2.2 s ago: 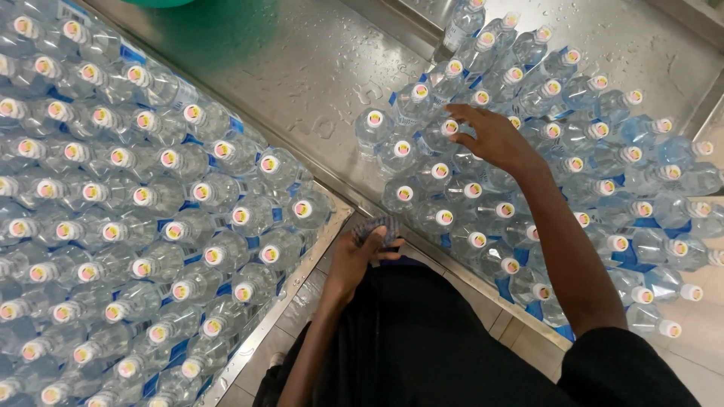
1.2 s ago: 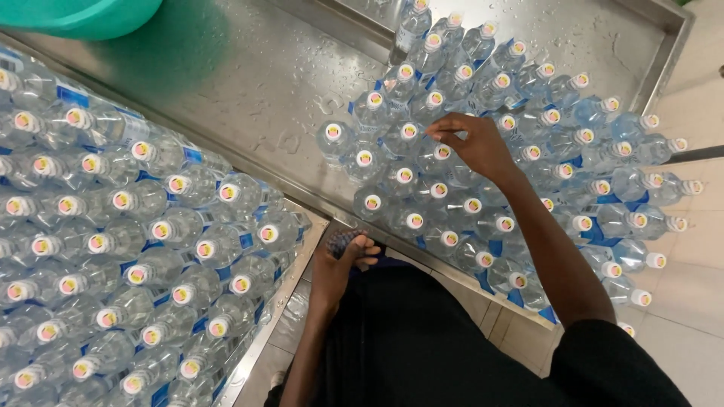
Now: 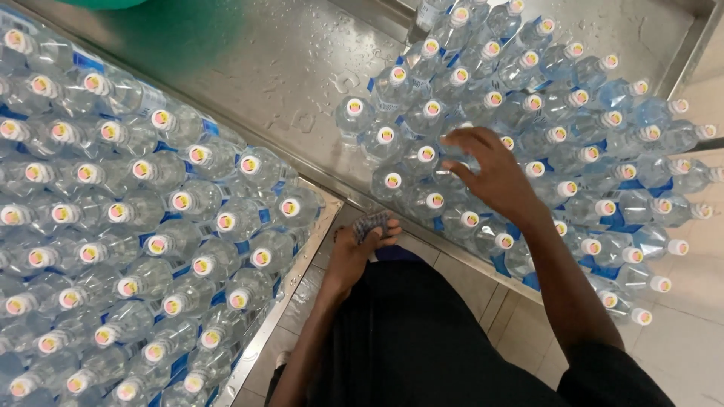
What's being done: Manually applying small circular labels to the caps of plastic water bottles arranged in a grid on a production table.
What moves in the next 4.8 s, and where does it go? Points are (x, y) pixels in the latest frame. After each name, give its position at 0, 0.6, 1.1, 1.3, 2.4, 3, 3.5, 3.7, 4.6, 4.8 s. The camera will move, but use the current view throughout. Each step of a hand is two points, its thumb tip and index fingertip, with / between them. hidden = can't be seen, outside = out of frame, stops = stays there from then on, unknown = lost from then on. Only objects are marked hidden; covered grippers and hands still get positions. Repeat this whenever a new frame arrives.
bundle of clear printed cap seals: (372, 224) (391, 238) (418, 227) (430, 227) (443, 225) (418, 229) (426, 230) (456, 229) (486, 233) (500, 231)
clear plastic cap seal: hidden (435, 207) (510, 141) (510, 144) hidden hidden hidden hidden hidden hidden
clear plastic cap seal: hidden hidden hidden hidden (496, 204) (537, 161) (542, 170) (536, 170) hidden hidden
left hand: (383, 228)/(394, 223) (404, 233)/(415, 233) (427, 223)/(436, 226) (438, 222)/(445, 224) (465, 221)/(466, 225) (430, 229)/(441, 235) (440, 230)/(449, 234) (468, 235)/(473, 232) (502, 236)/(504, 236) (527, 236)/(524, 236)
right hand: (444, 169)/(441, 144) (439, 213)/(436, 197) (516, 142)/(509, 133) (512, 158)/(509, 137) (504, 214)/(498, 195) (547, 161)/(537, 151) (544, 178)/(541, 158) (538, 179)/(531, 165) (538, 193)/(538, 165) (527, 232)/(522, 207)

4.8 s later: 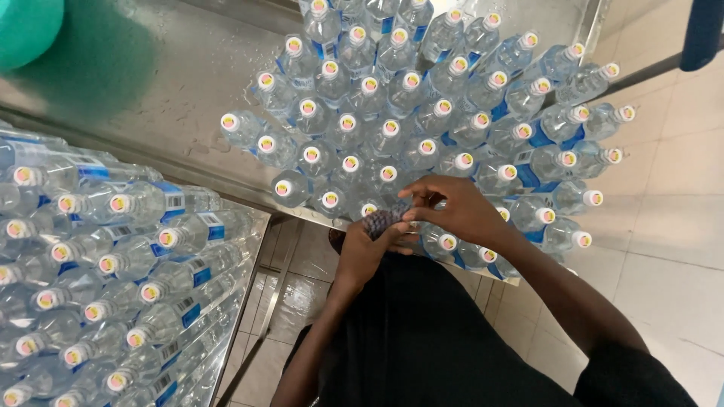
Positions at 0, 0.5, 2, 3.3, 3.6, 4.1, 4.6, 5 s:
bundle of clear printed cap seals: (382, 220) (379, 227) (407, 228) (413, 227) (413, 228) (426, 225) (448, 235) (451, 235)
clear plastic cap seal: (404, 207) (458, 155) hidden hidden hidden hidden hidden hidden
clear plastic cap seal: hidden hidden (480, 187) (504, 170) (507, 171) (512, 169) hidden hidden
clear plastic cap seal: hidden hidden hidden hidden hidden hidden (511, 230) (603, 187)
left hand: (405, 221)/(411, 220) (379, 227)/(398, 220) (426, 227)/(427, 229) (426, 232)/(434, 222) (429, 231)/(436, 225) (448, 231)/(447, 226) (471, 241)/(468, 234) (462, 240)/(469, 231)
right hand: (404, 218)/(401, 192) (462, 150)/(454, 144) (479, 197)/(477, 183) (507, 185)/(493, 168) (508, 183)/(500, 165) (504, 195)/(502, 165) (516, 238)/(516, 222) (606, 188)/(605, 177)

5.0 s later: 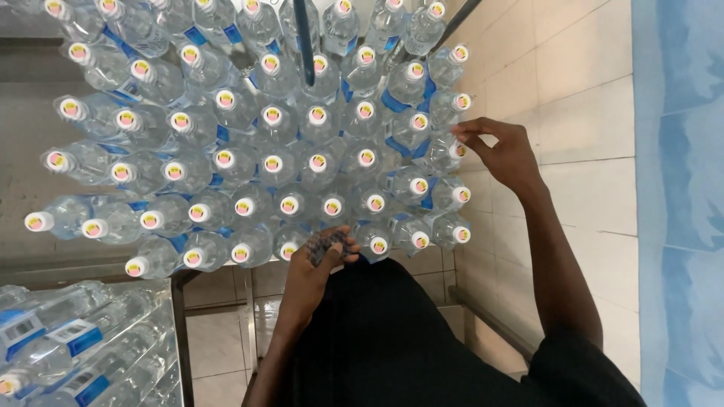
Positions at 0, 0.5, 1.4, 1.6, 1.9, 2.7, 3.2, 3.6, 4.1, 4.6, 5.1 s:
bundle of clear printed cap seals: (326, 243) (344, 242) (378, 244) (369, 241) (377, 241) (377, 240) (372, 244) (366, 256) (357, 275) (326, 276) (328, 269)
clear plastic cap seal: hidden hidden (411, 237) (455, 196) (461, 181) (460, 191) (459, 194) (458, 193) (458, 193) hidden hidden
clear plastic cap seal: hidden hidden hidden hidden hidden hidden hidden hidden (377, 270) (410, 188) (425, 186)
left hand: (337, 245)/(346, 230) (353, 242)/(363, 230) (407, 249)/(401, 243) (396, 240)/(393, 237) (398, 236)/(399, 235) (398, 236)/(399, 235) (390, 240)/(395, 238) (382, 260)/(387, 241) (370, 285)/(377, 264) (333, 284)/(349, 261) (332, 274)/(347, 256)
right hand: (458, 139)/(453, 129) (459, 162)/(464, 153) (418, 247)/(412, 222) (457, 207)/(456, 191) (467, 187)/(463, 174) (464, 203)/(461, 187) (462, 204)/(453, 185) (461, 208)/(458, 178) (380, 281)/(374, 254) (415, 195)/(408, 187) (433, 187)/(426, 182)

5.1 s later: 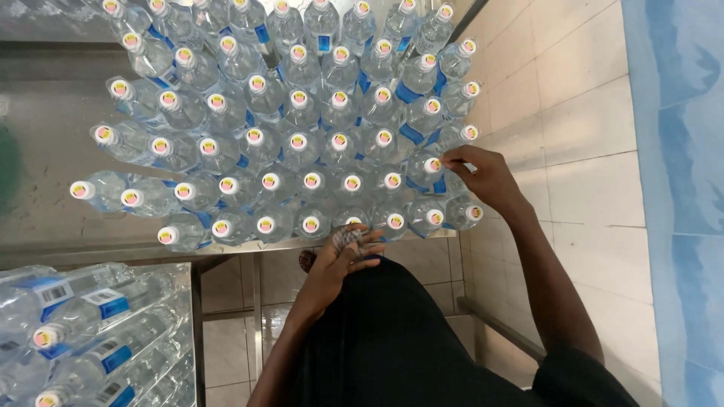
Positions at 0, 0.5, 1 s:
clear plastic cap seal: (441, 162) (438, 149) (438, 147)
right hand: (448, 163)/(442, 157) (439, 151)/(445, 139) (437, 149)/(441, 140)

